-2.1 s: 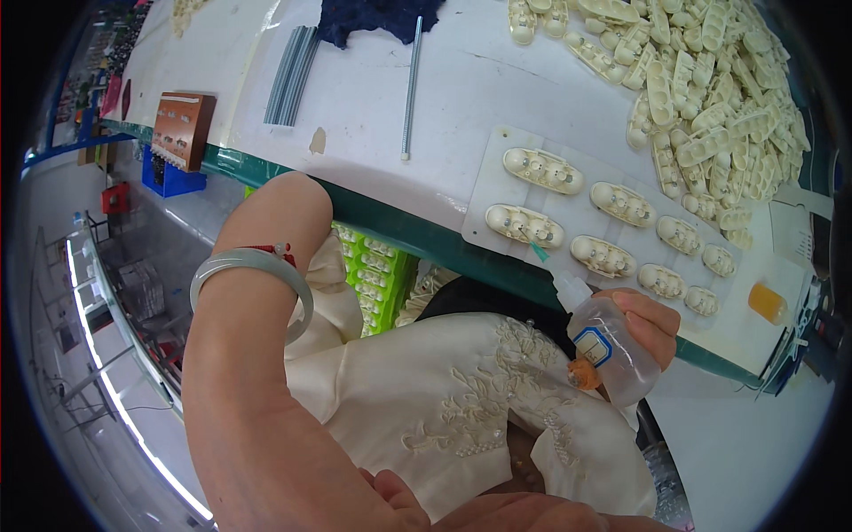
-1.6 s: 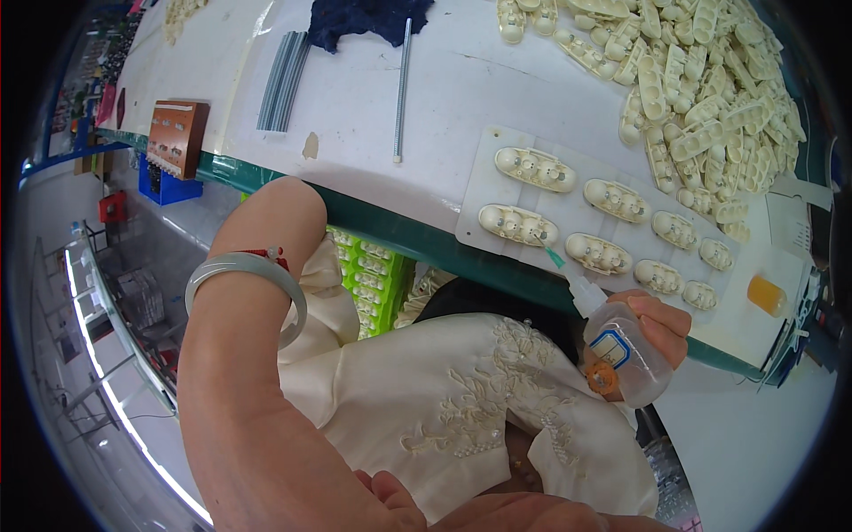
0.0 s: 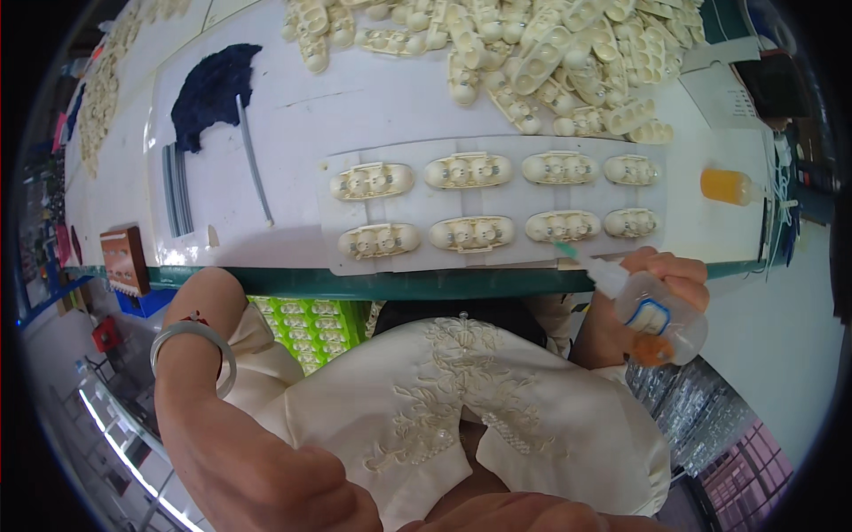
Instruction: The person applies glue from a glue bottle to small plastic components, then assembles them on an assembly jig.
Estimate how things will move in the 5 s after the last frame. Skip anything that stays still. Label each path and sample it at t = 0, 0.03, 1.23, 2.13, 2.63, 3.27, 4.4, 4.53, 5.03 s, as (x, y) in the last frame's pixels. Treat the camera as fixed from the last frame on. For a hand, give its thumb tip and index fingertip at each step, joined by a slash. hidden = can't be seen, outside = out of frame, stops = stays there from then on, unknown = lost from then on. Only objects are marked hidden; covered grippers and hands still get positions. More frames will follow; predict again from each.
clear glue bottle with green nozzle: (658, 314) (666, 312) (689, 310) (716, 304) (738, 311) (765, 181) (762, 191) stops
long silver rod of stacked magnets: (253, 160) (253, 160) (253, 160) (253, 160) (253, 160) (253, 160) (341, 183) (318, 208) (280, 199)
left hand: (317, 526)/(317, 513) (316, 525)/(316, 511) (240, 75)/(232, 59) (237, 83)/(235, 68) (238, 80)/(237, 66) (205, 136)/(192, 134) (307, 229)/(328, 210) (303, 239)/(297, 221) (271, 236)/(256, 220)
right hand: (645, 319)/(662, 278) (655, 318)/(669, 274) (662, 293)/(684, 277) (700, 315)/(710, 275) (735, 348)/(741, 297) (752, 180)/(773, 178) (383, 227)/(324, 202) (329, 231)/(339, 226) (282, 223)/(290, 216)

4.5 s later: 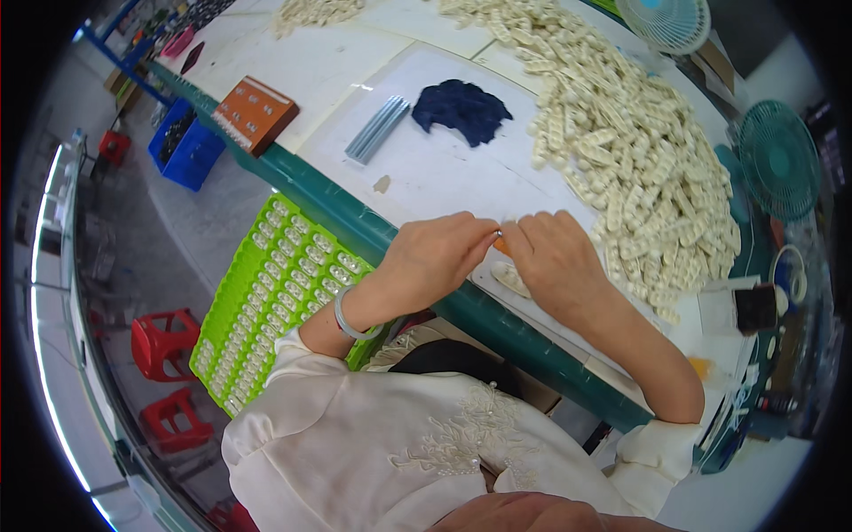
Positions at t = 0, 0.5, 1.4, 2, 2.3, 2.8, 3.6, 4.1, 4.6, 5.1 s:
long silver rod of stacked magnets: (498, 234) (468, 209) (467, 215) (549, 337) (661, 278) (659, 281) (665, 299) hidden hidden hidden
left hand: (488, 241)/(494, 229) (450, 223)/(456, 206) (454, 222)/(462, 181) (580, 378)/(595, 364) (662, 310)/(657, 309) (665, 308)/(660, 304) (652, 326)/(662, 321) (685, 287)/(687, 279) (667, 312)/(668, 301) (672, 318)/(669, 312)
right hand: (508, 250)/(518, 251) (477, 222)/(484, 223) (515, 200)/(505, 168) (591, 378)/(583, 361) (652, 341)/(661, 317) (641, 336)/(648, 320) (657, 330)/(649, 320) (661, 321)/(654, 323) (669, 327)/(668, 331) (667, 323)/(667, 325)

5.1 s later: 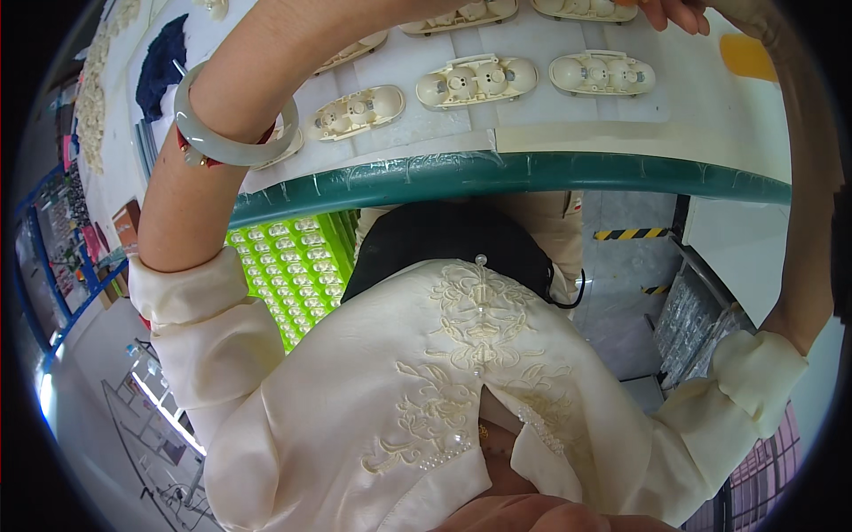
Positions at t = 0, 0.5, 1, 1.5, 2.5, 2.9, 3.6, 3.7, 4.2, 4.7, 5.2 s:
long silver rod of stacked magnets: hidden hidden hidden hidden outside outside outside outside outside outside (309, 12)
left hand: outside outside outside outside outside outside outside outside (429, 2)/outside outside (325, 23)/(313, 3)
right hand: outside outside outside outside outside/(512, 4) outside outside outside outside outside outside

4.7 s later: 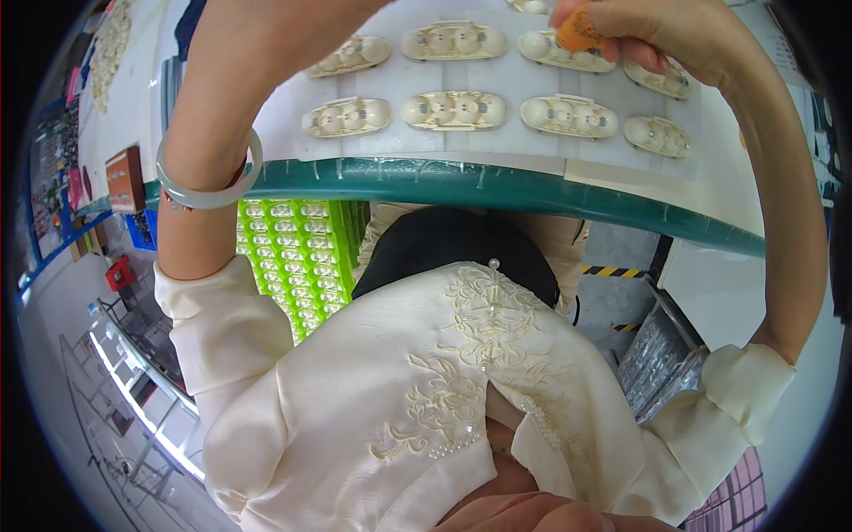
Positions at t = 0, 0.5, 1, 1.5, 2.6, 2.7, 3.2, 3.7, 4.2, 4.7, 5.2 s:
long silver rod of stacked magnets: (518, 4) outside outside hidden (423, 2) (435, 1) (423, 9) (379, 13) (341, 19) (334, 20) (330, 21)
left hand: outside (477, 14)/outside (491, 33)/(482, 7) outside (436, 21)/(425, 6) (434, 22)/(426, 5) (445, 31)/(437, 11) outside (367, 35)/(358, 19) (353, 48)/(349, 29) (353, 44)/(345, 26)
right hand: (579, 32)/(577, 38) (587, 39)/(584, 38) (508, 7)/(505, 21) (495, 33)/(502, 39) (498, 23)/(512, 30) (502, 20)/(516, 27) (476, 16)/(477, 29) (466, 14)/(472, 24) (464, 14)/(474, 23) (466, 24)/(471, 28) (376, 30)/(383, 41)

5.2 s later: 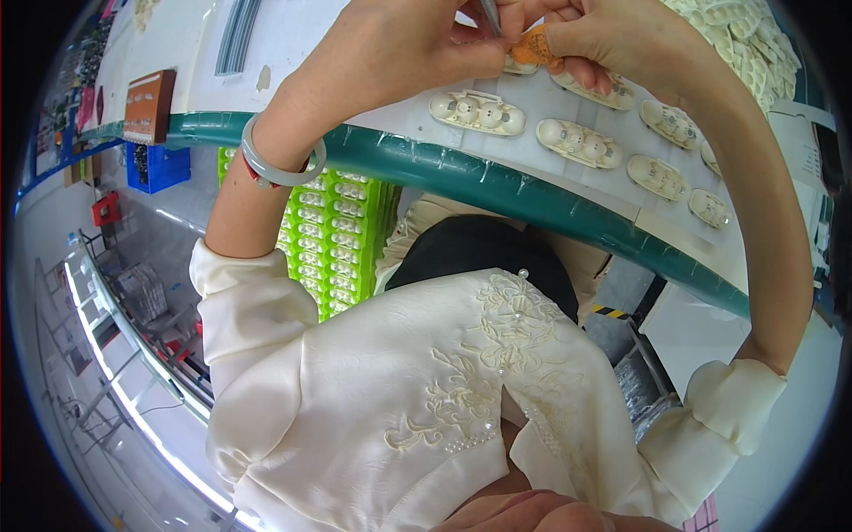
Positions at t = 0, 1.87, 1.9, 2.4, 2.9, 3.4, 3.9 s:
long silver rod of stacked magnets: (490, 13) (388, 9) (361, 10) (697, 139) (716, 158) (718, 129) (720, 160)
left hand: (503, 45)/(503, 26) outside (373, 14)/outside (703, 195)/(702, 178) (713, 205)/(712, 185) (710, 179)/(718, 165) (717, 204)/(716, 187)
right hand: (536, 44)/(526, 54) (500, 13)/(513, 31) (503, 12)/(516, 30) (731, 237)/(732, 196) (715, 225)/(708, 198) (725, 202)/(712, 194) (719, 207)/(713, 205)

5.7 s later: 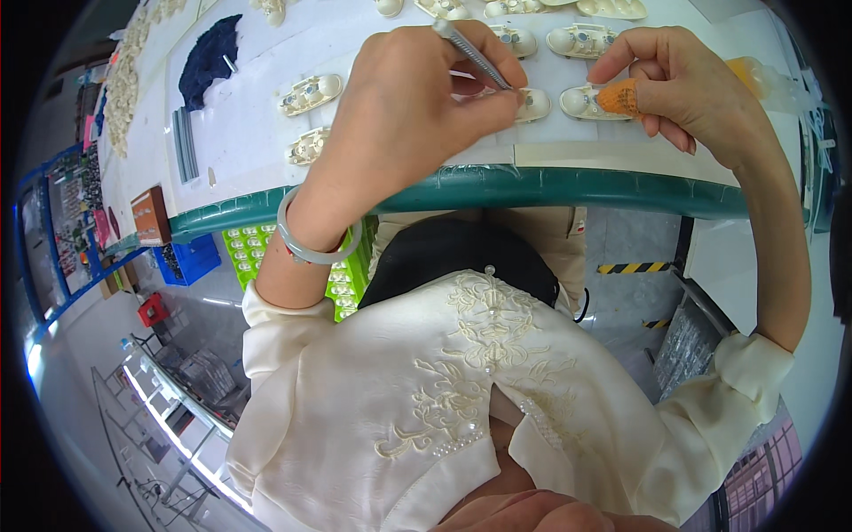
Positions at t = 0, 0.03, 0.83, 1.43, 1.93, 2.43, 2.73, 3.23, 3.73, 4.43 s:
long silver rod of stacked magnets: (474, 55) (480, 56) (408, 44) (459, 67) (322, 57) (375, 68) (384, 76) (386, 82) (312, 77) (363, 94)
left hand: (508, 102)/(500, 89) (510, 102)/(500, 89) (453, 71)/(445, 48) (483, 107)/(479, 99) (368, 89)/(363, 57) (405, 109)/(398, 90) (410, 114)/(405, 104) (407, 115)/(404, 105) (342, 89)/(334, 66) (382, 123)/(374, 109)
right hand: (631, 94)/(608, 81) (632, 92)/(608, 80) (536, 91)/(531, 89) (516, 79)/(515, 82) (506, 92)/(504, 101) (521, 90)/(519, 86) (530, 90)/(520, 86) (445, 97)/(434, 96) (434, 97)/(447, 101) (411, 94)/(422, 102)

